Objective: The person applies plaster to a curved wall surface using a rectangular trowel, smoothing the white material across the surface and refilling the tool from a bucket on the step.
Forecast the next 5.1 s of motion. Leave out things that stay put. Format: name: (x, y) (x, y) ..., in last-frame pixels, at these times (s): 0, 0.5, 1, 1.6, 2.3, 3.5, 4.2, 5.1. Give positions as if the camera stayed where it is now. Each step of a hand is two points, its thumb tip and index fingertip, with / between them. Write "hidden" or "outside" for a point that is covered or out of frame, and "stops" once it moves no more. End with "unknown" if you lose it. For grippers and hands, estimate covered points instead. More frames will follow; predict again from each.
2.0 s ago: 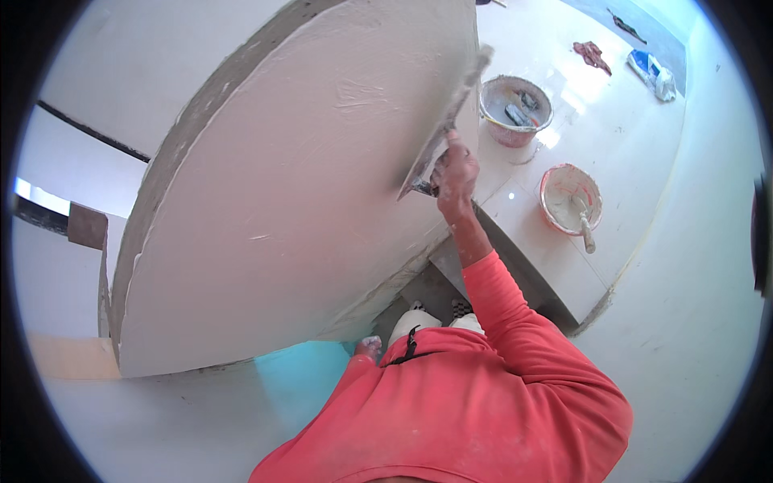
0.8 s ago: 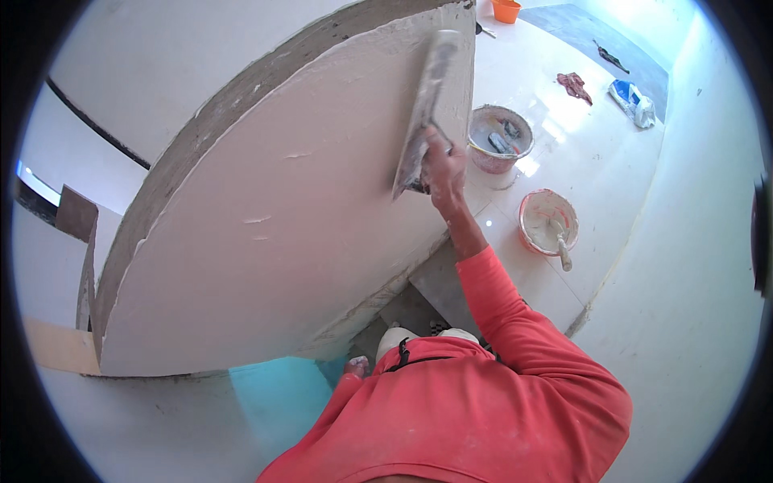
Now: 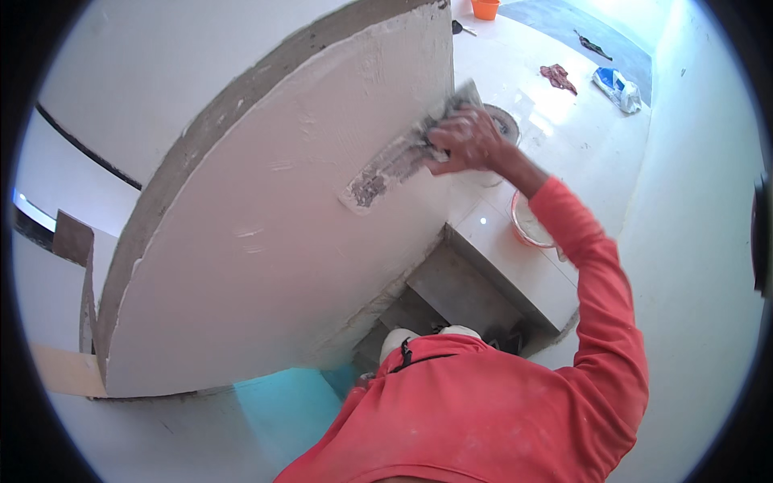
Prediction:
rectangular metal plastering trowel: (413, 150) (313, 153) (318, 203) (429, 163) (301, 275) (365, 247) (302, 310) (438, 194)
left hand: (377, 369)/(379, 369) (366, 361)/(366, 362) (369, 359)/(369, 359) (369, 383)/(370, 385) (367, 370)/(367, 370) (367, 364)/(367, 362) (375, 395)/(378, 397) (383, 396)/(383, 399)
right hand: (434, 159)/(444, 140) (348, 178)/(360, 168) (347, 219)/(369, 211) (436, 167)/(429, 184) (317, 290)/(332, 281) (385, 259)/(396, 258) (316, 315)/(326, 306) (459, 187)/(448, 197)

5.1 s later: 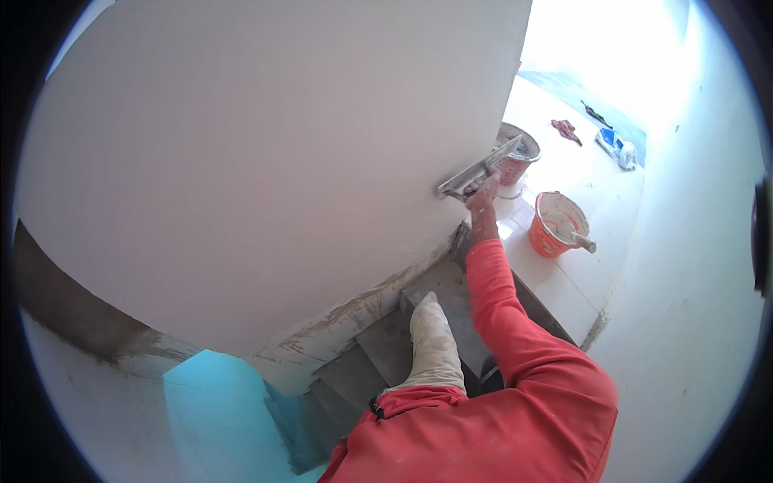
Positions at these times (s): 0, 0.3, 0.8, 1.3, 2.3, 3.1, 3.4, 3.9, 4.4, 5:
rectangular metal plastering trowel: (481, 168) (380, 146) (469, 170) (430, 229) (403, 244) (433, 214) (322, 168) (304, 153) (490, 100) (273, 46)
left hand: (350, 428)/(351, 431) (340, 414)/(340, 417) (352, 423)/(353, 426) (335, 438)/(334, 443) (331, 452)/(329, 454) (339, 432)/(338, 433) (337, 439)/(335, 440) (342, 403)/(345, 408) (348, 433)/(352, 437) (343, 397)/(345, 397)
right hand: (503, 163)/(490, 171) (385, 177)/(389, 176) (482, 173)/(475, 187) (447, 219)/(444, 234) (415, 241)/(407, 257) (450, 209)/(442, 223) (339, 205)/(348, 209) (334, 177)/(354, 174) (506, 92)/(495, 107) (330, 58)/(352, 27)

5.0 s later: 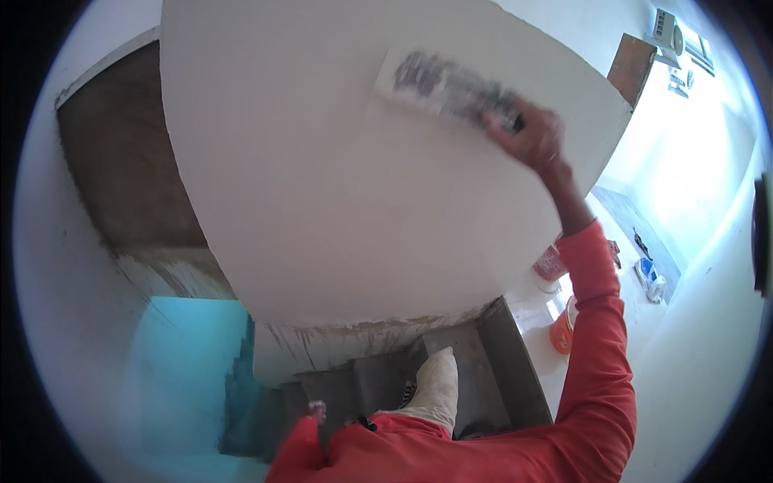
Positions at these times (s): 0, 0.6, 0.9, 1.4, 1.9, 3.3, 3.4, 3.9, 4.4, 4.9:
rectangular metal plastering trowel: (459, 94) (509, 82) (605, 167) (612, 153) (609, 171) (602, 155) (584, 173) (547, 221) (451, 176) (596, 184)
left hand: (326, 405)/(329, 406) (329, 412)/(332, 412) (335, 408)/(337, 408) (338, 404)/(340, 404) (346, 392)/(347, 392) (329, 394)/(329, 394) (327, 393)/(327, 393) (317, 396)/(316, 395) (327, 395)/(325, 395) (320, 415)/(320, 417)
right hand: (495, 126)/(515, 111) (518, 118)/(534, 120) (604, 168)/(604, 183) (620, 158)/(612, 174) (617, 177)/(607, 190) (610, 150)/(601, 155) (599, 169)/(588, 174) (561, 226)/(549, 230) (468, 191)/(481, 183) (607, 182)/(596, 190)

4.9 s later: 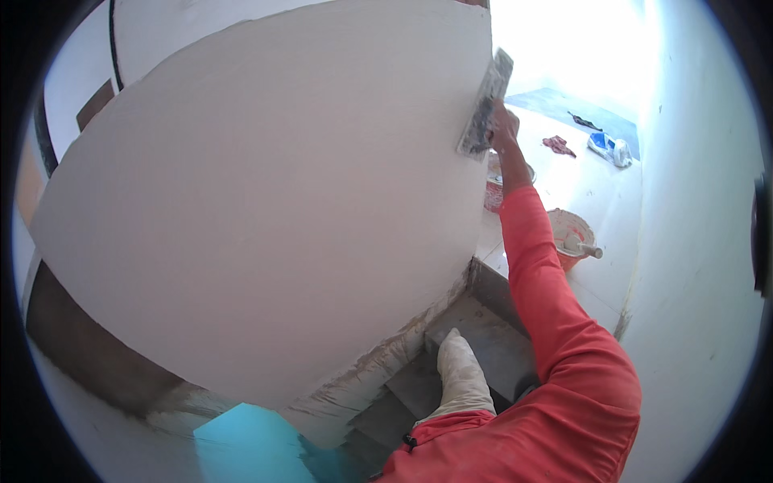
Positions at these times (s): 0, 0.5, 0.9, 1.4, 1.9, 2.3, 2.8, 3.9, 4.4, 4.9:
rectangular metal plastering trowel: (486, 104) (279, 244) (243, 208) (433, 96) (220, 315) (124, 181) (344, 319) (255, 268) (305, 338) (380, 302)
left hand: (377, 454)/(378, 456) (373, 443)/(376, 444) (389, 447)/(393, 447) (400, 461)/(403, 462) (393, 450)/(397, 449) (410, 459)/(412, 460) (407, 461)/(404, 460) (408, 471)/(409, 471) (399, 476)/(399, 474) (410, 477)/(415, 476)
right hand: (495, 96)/(490, 109) (315, 255)/(323, 229) (279, 225)/(281, 197) (447, 80)/(444, 102) (238, 318)/(236, 290) (91, 191)/(116, 160) (354, 333)/(347, 318) (291, 310)/(312, 304) (314, 365)/(320, 366) (389, 325)/(392, 321)

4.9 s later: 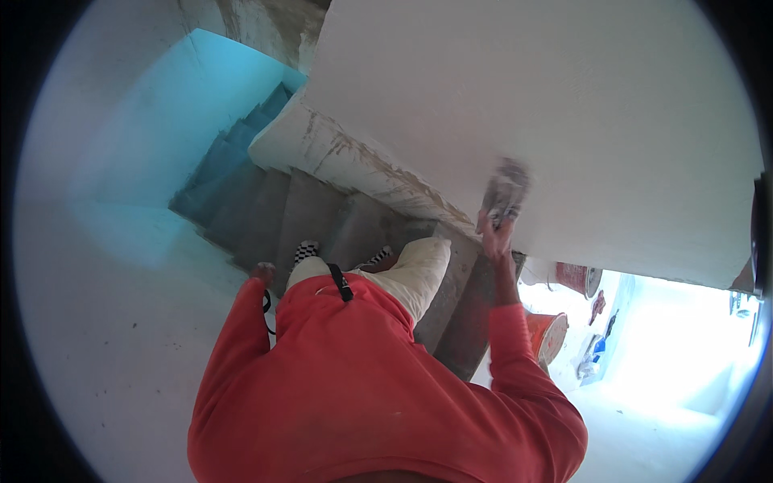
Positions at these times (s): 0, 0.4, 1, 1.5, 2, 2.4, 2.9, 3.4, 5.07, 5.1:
rectangular metal plastering trowel: (504, 197) (487, 200) (475, 161) (460, 174) (530, 105) (423, 180) (494, 123) (416, 163) (707, 268) (703, 274)
left hand: (274, 267)/(276, 271) (280, 250)/(284, 253) (280, 264)/(280, 265) (279, 259)/(280, 260) (274, 262)/(276, 262) (278, 263)/(280, 262) (276, 267)/(276, 271) (280, 261)/(281, 263) (280, 233)/(280, 238) (282, 231)/(282, 237)
right hand: (481, 212)/(484, 213) (470, 212)/(481, 210) (470, 185)/(484, 183) (456, 198)/(465, 194) (490, 146)/(501, 149) (418, 201)/(429, 192) (472, 159)/(482, 162) (407, 182)/(418, 183) (704, 270)/(691, 267) (701, 277)/(688, 273)

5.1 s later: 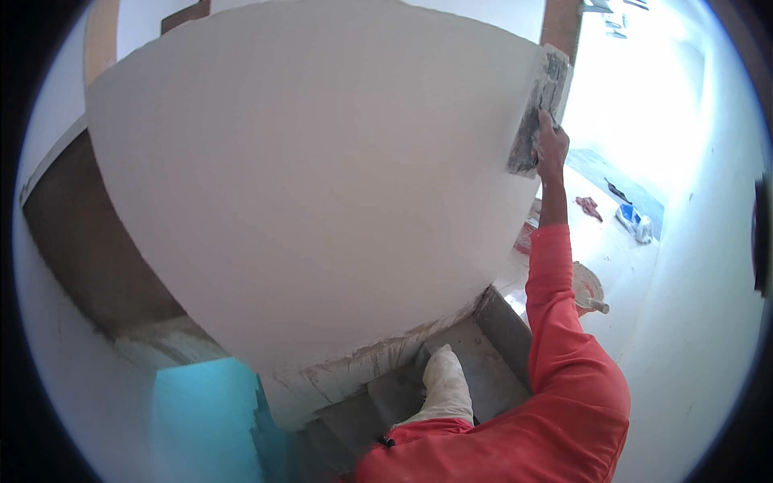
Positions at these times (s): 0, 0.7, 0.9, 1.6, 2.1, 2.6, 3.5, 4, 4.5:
rectangular metal plastering trowel: (540, 109) (514, 101) (405, 134) (569, 321) (570, 296) (565, 300) (523, 204) (514, 206) (511, 120)
left hand: (341, 455)/(345, 458) (333, 439)/(334, 443) (335, 430)/(336, 432) (333, 443)/(331, 447) (356, 410)/(349, 410) (347, 437)/(336, 436) (359, 382)/(350, 387) (350, 409)/(339, 411) (357, 386)/(347, 389)
right hand: (541, 114)/(537, 128) (523, 104)/(522, 108) (435, 160)/(450, 153) (575, 323)/(566, 317) (579, 294)/(574, 297) (570, 297)/(568, 298) (527, 213)/(521, 221) (521, 210)/(515, 221) (523, 140)/(515, 152)

